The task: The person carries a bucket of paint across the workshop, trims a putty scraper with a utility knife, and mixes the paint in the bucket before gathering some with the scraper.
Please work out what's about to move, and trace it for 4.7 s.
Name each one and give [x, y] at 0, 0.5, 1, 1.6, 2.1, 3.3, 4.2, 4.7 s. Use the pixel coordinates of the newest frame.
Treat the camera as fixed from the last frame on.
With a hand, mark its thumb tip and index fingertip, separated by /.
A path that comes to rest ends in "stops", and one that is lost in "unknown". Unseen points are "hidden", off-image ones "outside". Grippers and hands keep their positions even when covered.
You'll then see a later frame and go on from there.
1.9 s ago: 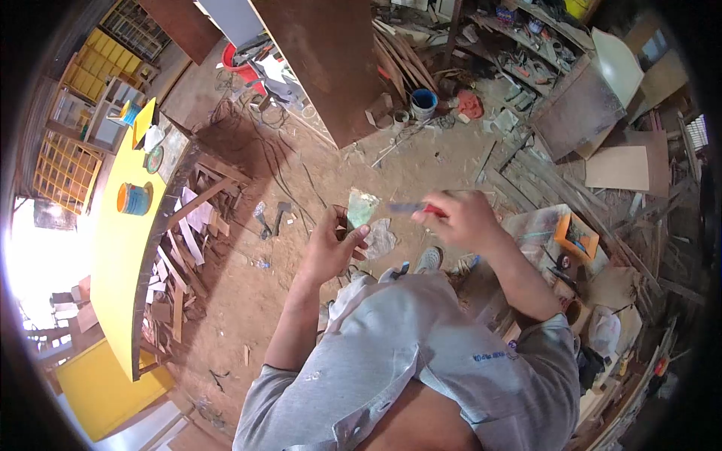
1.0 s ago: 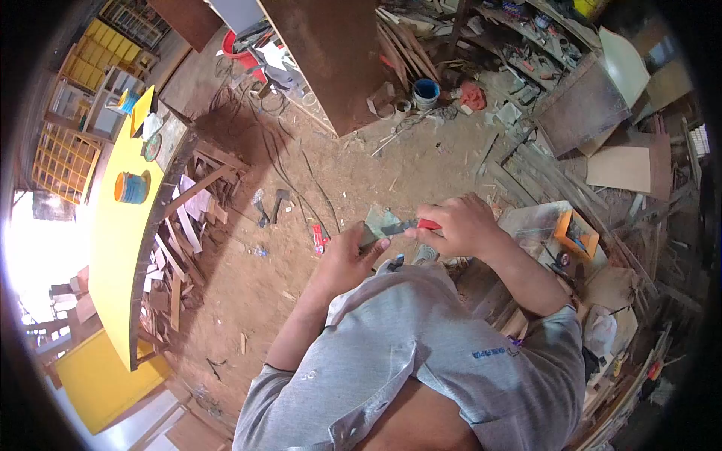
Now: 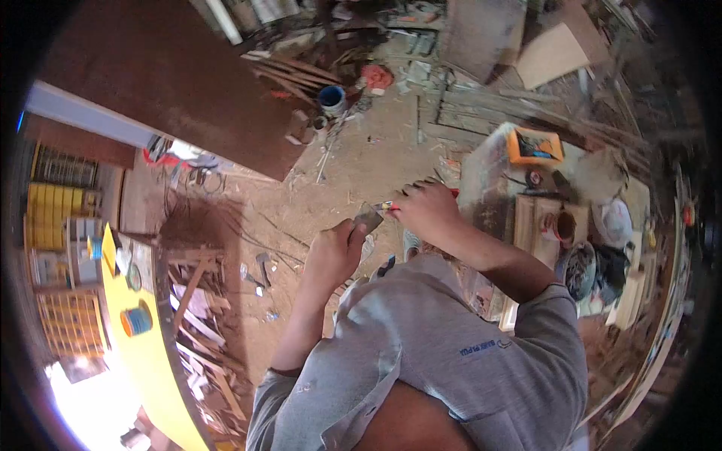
green putty scraper: [367, 220] [401, 178] [394, 157] [467, 127] [475, 91] [205, 225] [130, 219] [123, 255]
red utility knife: [397, 206] [480, 180] [475, 159] [541, 170] hidden hidden hidden hidden
left hand: [361, 226]/[353, 237] [405, 180]/[391, 183] [394, 159]/[383, 162] [464, 132]/[457, 132] [474, 91]/[472, 94] [205, 240]/[210, 239] [153, 255]/[156, 257] [158, 277]/[164, 281]
right hand: [393, 215]/[400, 200] [480, 187]/[490, 187] [475, 166]/[483, 170] [539, 167]/[546, 168] [478, 116]/[475, 111] [213, 227]/[210, 224] [134, 222]/[134, 223] [123, 254]/[126, 254]

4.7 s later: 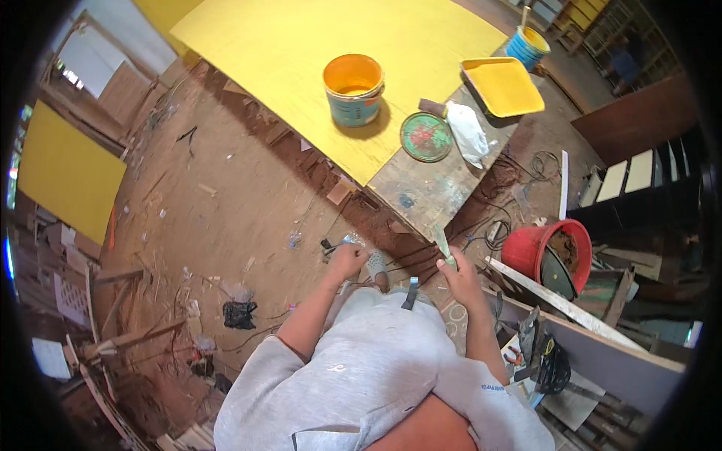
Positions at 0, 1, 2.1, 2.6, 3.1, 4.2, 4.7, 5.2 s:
green putty scraper: [443, 247] [348, 87] [347, 87] [346, 88] [347, 87] [347, 91] [358, 91] [359, 88]
left hand: [370, 254]/[359, 258] [331, 89]/[315, 71] [334, 92]/[319, 70] [334, 92]/[319, 69] [333, 90]/[319, 67] stops
right hand: [439, 264]/[442, 252] [358, 85]/[359, 88] [352, 89]/[355, 91] [348, 90]/[351, 92] [349, 91]/[354, 93] [349, 95]/[354, 98] [362, 93]/[365, 98] [361, 95]/[365, 92]

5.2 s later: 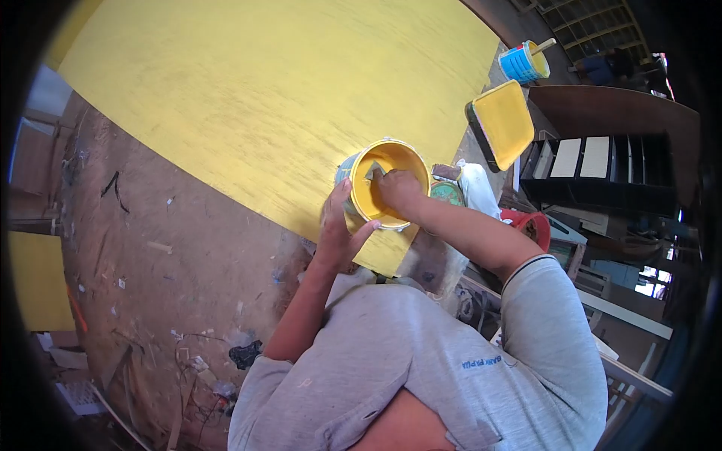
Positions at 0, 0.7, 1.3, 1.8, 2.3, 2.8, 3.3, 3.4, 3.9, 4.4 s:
green putty scraper: [376, 173] [372, 171] [371, 172] [375, 168] [368, 173] [382, 165] [365, 161] [364, 164] [374, 170] [376, 179]
right hand: [384, 188]/[384, 176] [381, 179]/[383, 179] [376, 180]/[379, 180] [385, 177]/[387, 177] [375, 188]/[376, 181] [387, 173]/[387, 171] [373, 170]/[375, 171] [373, 175]/[377, 175] [387, 177]/[392, 177] [388, 186]/[393, 186]

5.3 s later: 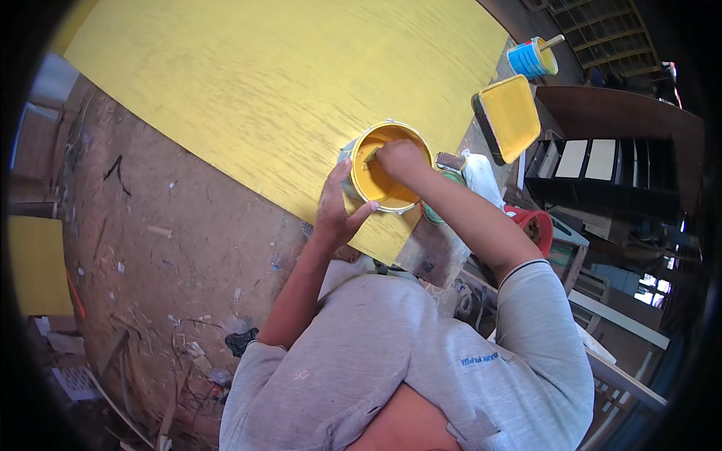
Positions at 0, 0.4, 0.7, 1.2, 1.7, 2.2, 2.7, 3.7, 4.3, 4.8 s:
green putty scraper: [373, 157] [379, 165] [378, 165] [381, 164] [383, 162] [382, 158] [379, 160] [372, 180] [375, 173] [376, 175]
right hand: [384, 160]/[388, 159] [397, 167]/[401, 168] [389, 170]/[393, 170] [393, 172]/[396, 166] [395, 170]/[398, 172] [387, 167]/[388, 167] [391, 167]/[394, 167] [379, 182]/[377, 180] [391, 173]/[388, 173] [389, 179]/[386, 175]

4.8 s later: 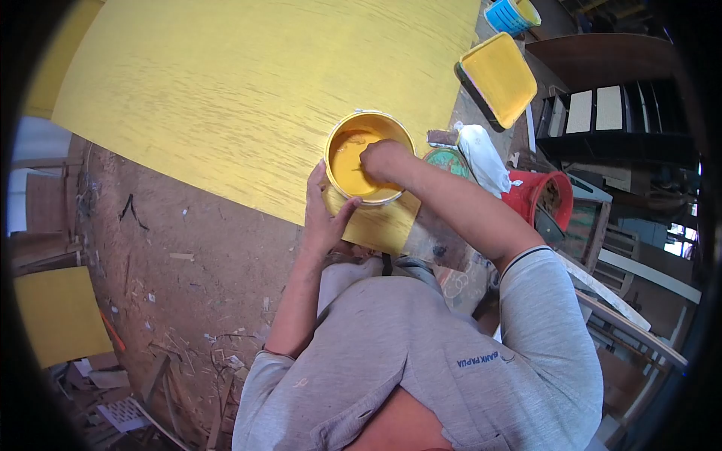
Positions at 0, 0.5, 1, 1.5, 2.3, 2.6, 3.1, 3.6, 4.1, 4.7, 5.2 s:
green putty scraper: [361, 168] [363, 172] [365, 164] [367, 160] [362, 150] [361, 147] hidden hidden hidden hidden hidden
large blue bucket of yellow paint: [369, 159] [366, 159] [365, 158] [361, 158] [351, 160] [351, 161] [344, 163] [339, 160] [345, 158] [348, 158] [351, 158]
left hand: [358, 200]/[324, 164] [357, 201]/[322, 164] [355, 200]/[321, 164] [357, 200]/[321, 164] [356, 203]/[312, 158] [368, 205]/[316, 157] [370, 203]/[317, 158] [385, 194]/[336, 141] [392, 192]/[354, 138] [395, 193]/[359, 139] [395, 195]/[361, 140]
right hand: [374, 170]/[372, 166] [378, 175]/[376, 169] [376, 167]/[379, 163] [380, 169]/[383, 166] [374, 153]/[376, 149] [376, 156]/[379, 153] [369, 156]/[376, 153] [372, 156]/[377, 153] [373, 160]/[377, 156] [372, 166]/[377, 161] [371, 171]/[376, 167]

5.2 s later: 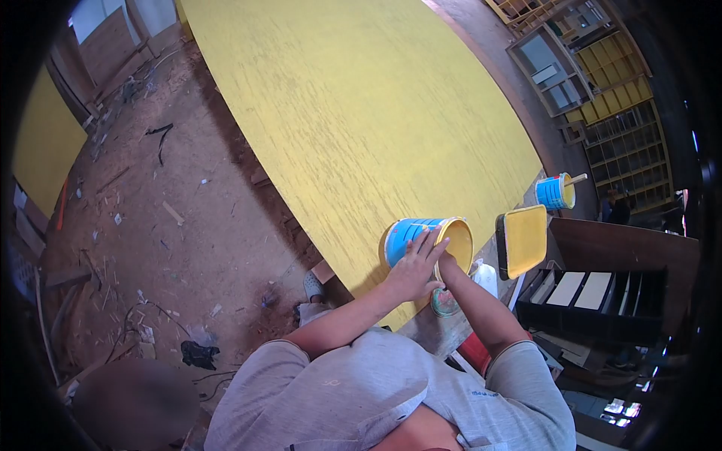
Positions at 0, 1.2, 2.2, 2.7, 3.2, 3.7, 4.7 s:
large blue bucket of yellow paint: [429, 246] [433, 251] [431, 250] [426, 251] [426, 253] [428, 254] [447, 258]
left hand: [440, 286]/[445, 239] [423, 288]/[420, 239] [425, 287]/[417, 238] [436, 290]/[425, 242] [438, 290]/[433, 243] [440, 290]/[434, 244] [443, 296]/[442, 250]
right hand: [415, 262]/[417, 261] [419, 250]/[419, 248] [420, 256]/[423, 253] [429, 262]/[430, 258] [429, 270]/[428, 264] [419, 278]/[419, 270] [404, 259]/[400, 252]

